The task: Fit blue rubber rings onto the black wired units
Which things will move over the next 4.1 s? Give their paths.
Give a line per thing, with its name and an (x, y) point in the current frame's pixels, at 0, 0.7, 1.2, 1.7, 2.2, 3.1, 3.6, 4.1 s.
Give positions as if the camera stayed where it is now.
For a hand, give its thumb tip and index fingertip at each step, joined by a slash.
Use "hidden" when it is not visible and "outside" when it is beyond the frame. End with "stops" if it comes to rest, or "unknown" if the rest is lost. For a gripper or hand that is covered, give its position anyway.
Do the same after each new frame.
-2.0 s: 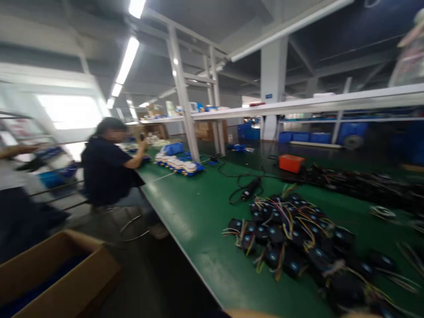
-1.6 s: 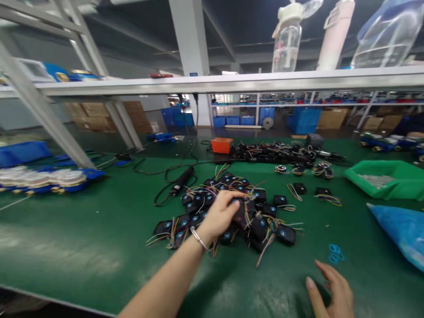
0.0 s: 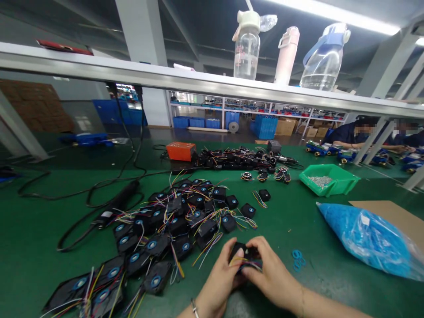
black wired unit: (244, 258) (246, 279) (258, 276) (255, 273) (251, 270) (251, 268) (247, 279) (242, 214)
black wired unit: (264, 194) (269, 204) (290, 220) stops
blue rubber ring: hidden hidden (297, 251) (293, 253) hidden hidden hidden (240, 213)
left hand: (240, 252)/(238, 240) (245, 294)/(240, 264) (261, 287)/(258, 263) (262, 289)/(257, 260) (260, 287)/(254, 258) (261, 282)/(253, 258) (257, 290)/(248, 266) (231, 248)/(249, 254)
right hand: (249, 275)/(245, 251) (270, 209)/(266, 203) (304, 250)/(300, 248) (295, 253)/(292, 250) (261, 270)/(258, 273) (260, 275)/(253, 257) (254, 300)/(249, 267) (237, 222)/(245, 210)

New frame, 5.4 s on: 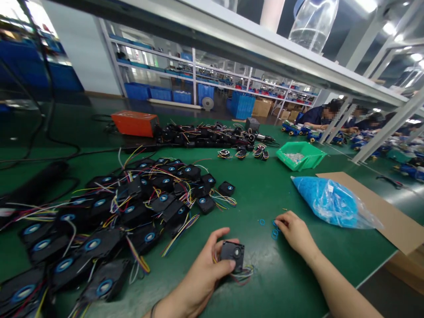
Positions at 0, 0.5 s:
black wired unit: (232, 255) (230, 265)
blue rubber ring: (275, 224) (234, 257)
right hand: (279, 220)/(277, 221) (242, 255)/(239, 257)

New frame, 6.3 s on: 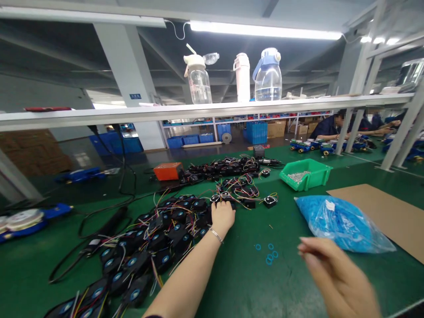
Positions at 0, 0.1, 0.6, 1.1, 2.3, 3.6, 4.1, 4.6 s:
black wired unit: hidden hidden (235, 227) (230, 250) (239, 256) (227, 245) (216, 245) (216, 245)
black wired unit: (270, 201) (270, 201) (270, 201) (270, 201) (270, 201) (270, 201) (261, 214) (234, 251)
blue rubber ring: (270, 246) (270, 246) (268, 244) (243, 231) hidden hidden (214, 247) (214, 247)
left hand: (236, 211)/(232, 205) (240, 210)/(237, 203) (238, 233)/(234, 210) (234, 261)/(229, 230) (240, 270)/(239, 250) (234, 260)/(242, 253) unknown

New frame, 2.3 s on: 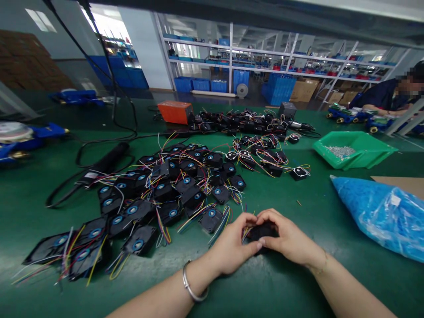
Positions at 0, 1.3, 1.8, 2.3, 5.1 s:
black wired unit: (263, 233) (246, 215) (231, 212) stops
black wired unit: (300, 173) (300, 173) (290, 186) (254, 223) hidden
left hand: (262, 247)/(261, 224) (252, 233)/(264, 227) unknown
right hand: (265, 242)/(259, 227) (286, 196)/(284, 193) (298, 180)/(291, 183) (300, 233)/(295, 221) unknown

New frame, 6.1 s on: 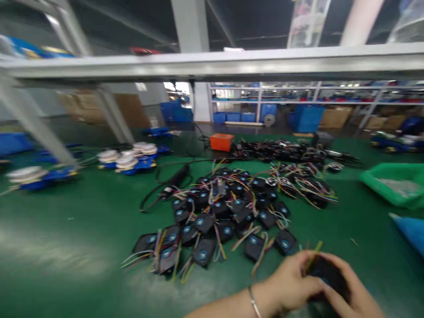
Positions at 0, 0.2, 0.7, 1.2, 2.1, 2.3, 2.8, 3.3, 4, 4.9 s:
black wired unit: (286, 241) (286, 241) (286, 241) (284, 230) (265, 214) stops
black wired unit: (327, 277) (323, 265) (319, 264) (312, 221) (284, 233) stops
black wired unit: hidden hidden hidden (320, 194) (325, 200) (323, 231) (314, 251) (316, 259) (318, 261) (311, 256)
blue rubber ring: hidden hidden hidden (316, 223) (285, 235) (285, 235) (285, 235) (285, 235) (285, 235) hidden
blue rubber ring: hidden hidden hidden hidden (358, 275) (358, 275) (358, 275) (360, 274) (314, 255) (307, 244)
left hand: (338, 294)/(332, 262) (328, 273)/(327, 247) (323, 260)/(317, 242) (314, 275)/(323, 250) (318, 285)/(329, 280) (316, 263)/(310, 239) (317, 247)/(312, 237) (321, 258)/(316, 242) (321, 259)/(321, 246) (301, 239)/(299, 231)
right hand: (325, 282)/(322, 259) (324, 270)/(321, 246) (320, 275)/(321, 243) (315, 229)/(321, 218) (323, 202)/(322, 195) (327, 229)/(323, 224) (374, 275)/(364, 266) (366, 270)/(365, 278) (324, 256)/(323, 248) (310, 261)/(310, 232)

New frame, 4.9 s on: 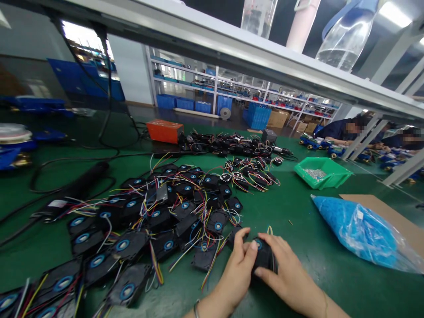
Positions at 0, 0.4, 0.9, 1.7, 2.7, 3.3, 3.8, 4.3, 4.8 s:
black wired unit: (262, 254) (238, 238) stops
black wired unit: hidden (242, 181) (256, 207) (270, 267) (271, 269) (274, 269) (238, 238) stops
black wired unit: hidden hidden (242, 186) (242, 186) (242, 186) (242, 186) (242, 187) (273, 223) (263, 251)
blue rubber ring: (258, 244) (238, 241) stops
blue rubber ring: (290, 266) (290, 266) (290, 266) (300, 258) hidden (272, 256) (238, 242) stops
left hand: (253, 243)/(252, 234) (269, 266)/(271, 265) (266, 257)/(262, 244) (274, 266)/(272, 254) (275, 268)/(275, 253) (273, 264)/(270, 247) (273, 277)/(274, 270) (269, 262)/(261, 239) (277, 272)/(267, 240)
right hand: (262, 264)/(261, 234) (241, 188)/(240, 176) (259, 206)/(258, 199) (300, 255)/(300, 262) (277, 263)/(273, 251) (275, 251)/(269, 244) (244, 192)/(236, 184) (273, 220)/(263, 218) (290, 243)/(283, 240)

